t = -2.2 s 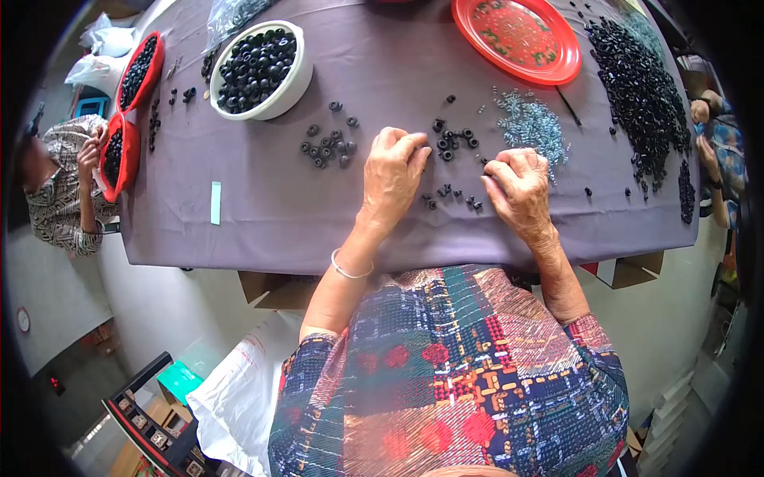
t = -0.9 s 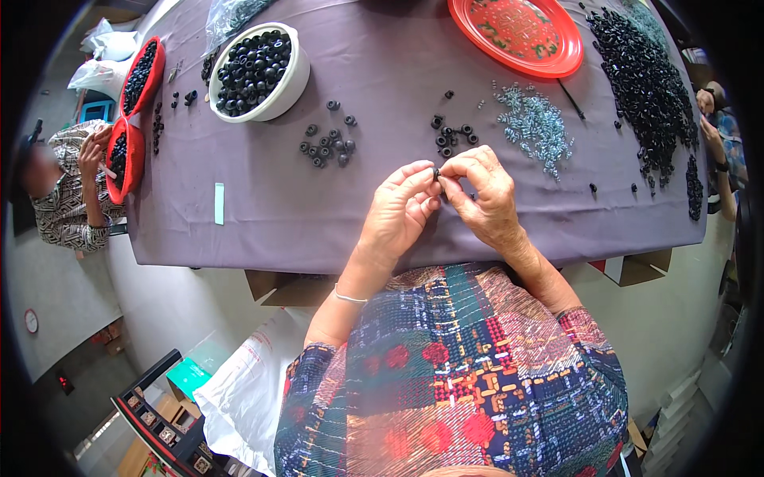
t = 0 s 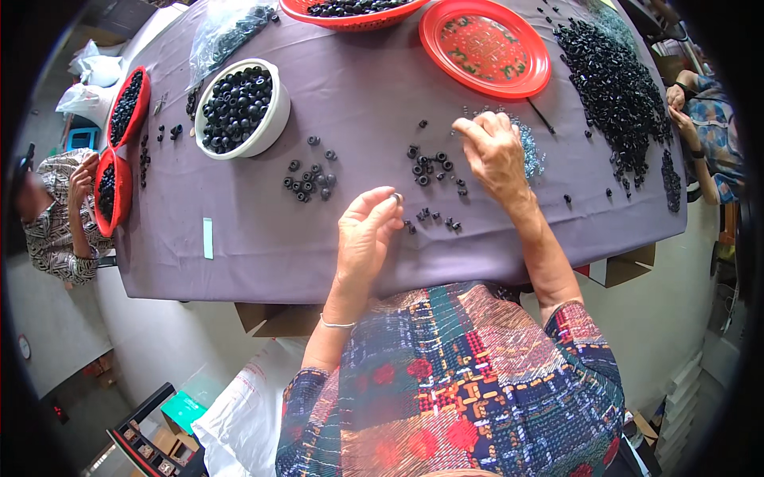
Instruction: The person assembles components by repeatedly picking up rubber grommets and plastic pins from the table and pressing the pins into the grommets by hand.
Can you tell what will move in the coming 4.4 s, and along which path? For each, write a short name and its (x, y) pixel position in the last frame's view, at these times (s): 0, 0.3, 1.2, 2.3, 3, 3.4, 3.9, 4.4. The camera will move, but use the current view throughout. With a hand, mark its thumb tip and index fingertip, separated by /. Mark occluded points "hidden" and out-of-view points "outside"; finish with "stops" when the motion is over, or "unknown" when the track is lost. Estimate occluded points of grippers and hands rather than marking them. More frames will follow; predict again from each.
black rubber grommet: (398, 198) (398, 202) (425, 215) (424, 220) (423, 243) (418, 238) (424, 218) (432, 223)
small black plastic pin: hidden hidden hidden hidden hidden hidden (450, 193) (444, 225)
left hand: (388, 202)/(388, 190) (389, 205)/(389, 193) (411, 215)/(416, 203) (413, 223)/(417, 209) (413, 245)/(417, 235) (409, 240)/(413, 229) (411, 217)/(416, 208) (417, 223)/(425, 210)
right hand: (464, 139)/(459, 128) (457, 135)/(454, 128) (444, 214)/(442, 206) (437, 226)/(437, 220) (483, 190)/(482, 182) (461, 183)/(466, 176) (456, 200)/(454, 188) (450, 232)/(452, 221)

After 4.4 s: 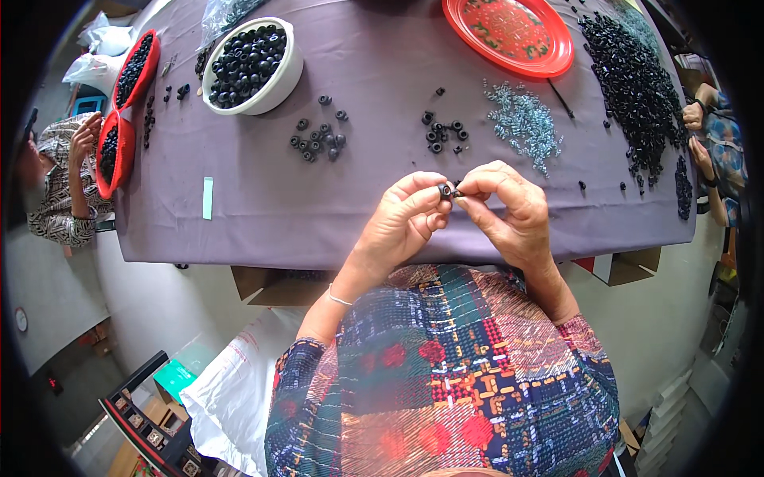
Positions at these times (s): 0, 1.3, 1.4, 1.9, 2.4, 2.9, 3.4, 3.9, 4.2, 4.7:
black rubber grommet: (444, 191) (449, 248) (450, 247) (419, 219) (379, 189) (341, 162) stops
black rubber grommet: hidden hidden hidden hidden hidden hidden (433, 125) (424, 152) (431, 166) (440, 183)
small black plastic pin: (457, 193) (452, 248) (454, 247) hidden hidden hidden hidden hidden hidden hidden
left hand: (428, 190)/(438, 178) (443, 247)/(448, 221) (443, 247)/(447, 224) (413, 221)/(411, 208) (331, 142)/(324, 131) (437, 138)/(436, 125) (428, 133)/(425, 125) (410, 155)/(416, 141) (416, 164)/(423, 153) (425, 182)/(435, 170)
right hand: (463, 201)/(466, 189) (455, 263)/(447, 241) (453, 263)/(448, 241) (441, 231)/(441, 216) (489, 130)/(484, 118) (487, 132)/(486, 123) (486, 132)/(489, 124) (478, 158)/(480, 151) (472, 171)/(469, 162) (467, 182)/(465, 175)

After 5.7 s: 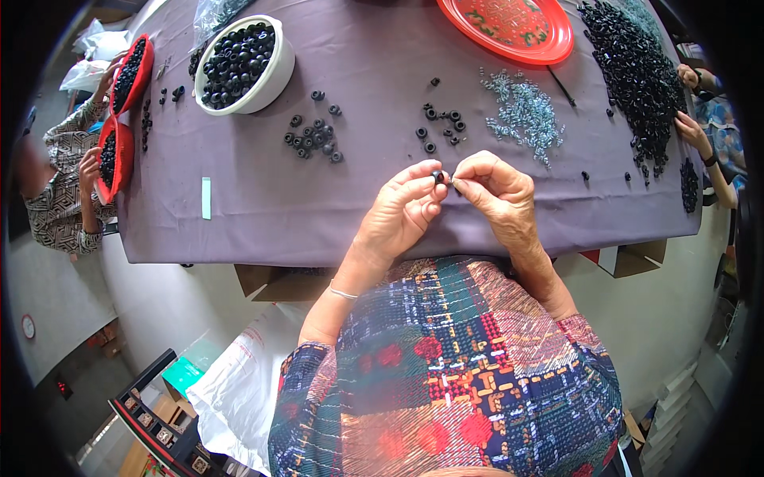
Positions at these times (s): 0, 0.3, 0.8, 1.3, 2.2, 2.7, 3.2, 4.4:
black rubber grommet: (438, 178) (440, 180) (447, 218) (414, 200) (436, 183) (444, 187) (442, 196) (447, 244)
small black plastic pin: hidden hidden hidden hidden (456, 179) (453, 187) (448, 195) hidden
left hand: (425, 178)/(433, 165) (427, 182)/(437, 167) (438, 222)/(446, 210) (405, 206)/(407, 188) (425, 183)/(432, 168) (429, 187)/(439, 171) (431, 195)/(441, 179) (441, 239)/(450, 214)
right hand: (457, 184)/(459, 179) (453, 187)/(454, 180) (454, 227)/(457, 212) (454, 148)/(470, 140) (465, 187)/(464, 177) (464, 192)/(462, 182) (462, 198)/(460, 189) (452, 254)/(453, 238)

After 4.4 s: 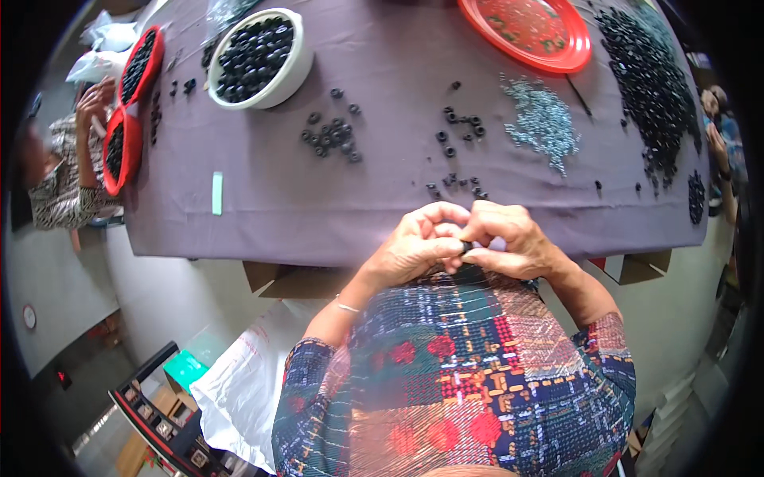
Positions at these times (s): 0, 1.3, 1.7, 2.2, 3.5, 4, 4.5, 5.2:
black rubber grommet: (466, 248) (374, 130) stops
black rubber grommet: (475, 120) hidden (474, 112) (460, 136) (467, 214) (440, 194) (456, 181) (464, 196)
small black plastic pin: hidden hidden hidden hidden hidden hidden (473, 176) (474, 196)
left hand: (459, 243)/(466, 218) (466, 125)/(469, 113) (465, 118)/(469, 106) (440, 135)/(448, 125) (456, 215)/(463, 205) (429, 192)/(437, 181) (442, 178)/(450, 165) (449, 192)/(457, 179)
right hand: (468, 258)/(470, 242) (497, 151)/(501, 142) (501, 147)/(505, 140) (500, 151)/(507, 145) (465, 221)/(471, 203) (474, 138)/(468, 128) (481, 176)/(476, 163) (478, 205)/(482, 193)

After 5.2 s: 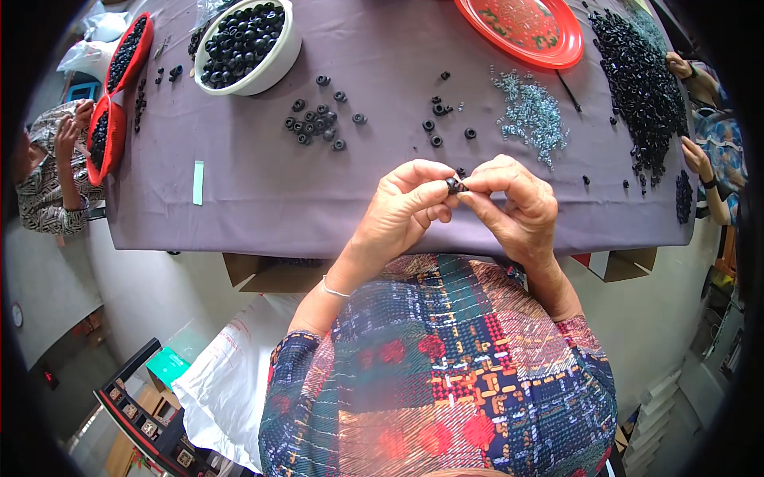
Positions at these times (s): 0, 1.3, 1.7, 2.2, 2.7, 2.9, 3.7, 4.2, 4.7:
black rubber grommet: (452, 186) (458, 243) (426, 216) hidden hidden hidden hidden hidden hidden
black rubber grommet: (429, 125) (429, 125) (429, 125) (429, 125) (423, 126) (429, 137) (445, 177) (445, 182) (445, 184)
small black plastic pin: (462, 187) (461, 242) hidden hidden hidden hidden hidden hidden hidden
left hand: (436, 183)/(444, 170) (451, 240)/(455, 214) (419, 213)/(416, 196) (345, 121)/(341, 107) (425, 138)/(424, 119) (425, 147)/(425, 126) (429, 174)/(436, 164) (430, 177)/(438, 166) (431, 181)/(443, 168)
right hand: (465, 196)/(470, 184) (460, 255)/(460, 237) (451, 212)/(451, 195) (466, 113)/(465, 105) (484, 150)/(487, 144) (476, 156)/(479, 150) (458, 185)/(464, 178) (460, 188)/(467, 181) (453, 191)/(460, 185)

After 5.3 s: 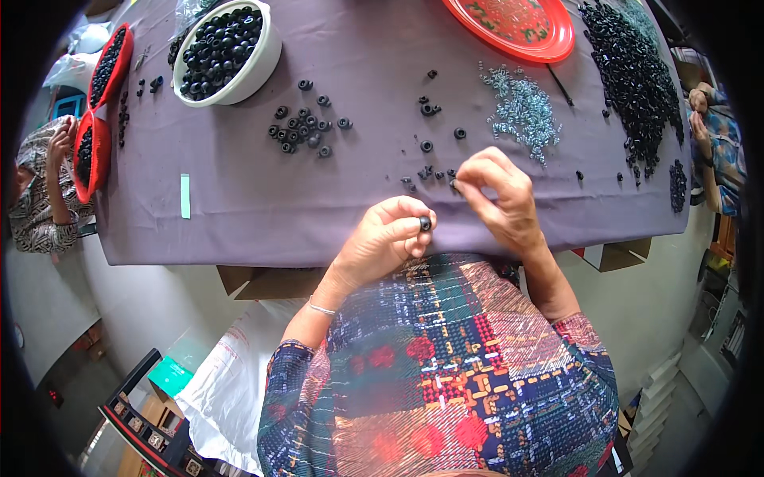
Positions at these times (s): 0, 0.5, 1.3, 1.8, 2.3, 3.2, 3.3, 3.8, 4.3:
black rubber grommet: (425, 224) (416, 209) (439, 199) (442, 201) (439, 207) (437, 251) (423, 240) hidden hidden
left hand: (414, 222)/(423, 212) (405, 208)/(413, 195) (426, 197)/(433, 185) (428, 197)/(434, 185) (429, 208)/(434, 188) (429, 247)/(433, 226) (412, 237)/(415, 217) (309, 152)/(298, 142) (399, 160)/(397, 142)
right hand: (458, 188)/(460, 183) (438, 171)/(435, 161) (461, 202)/(465, 193) (458, 203)/(461, 197) (453, 220)/(447, 196) (437, 260)/(436, 242) (429, 246)/(429, 227) (490, 134)/(496, 128) (489, 152)/(491, 146)

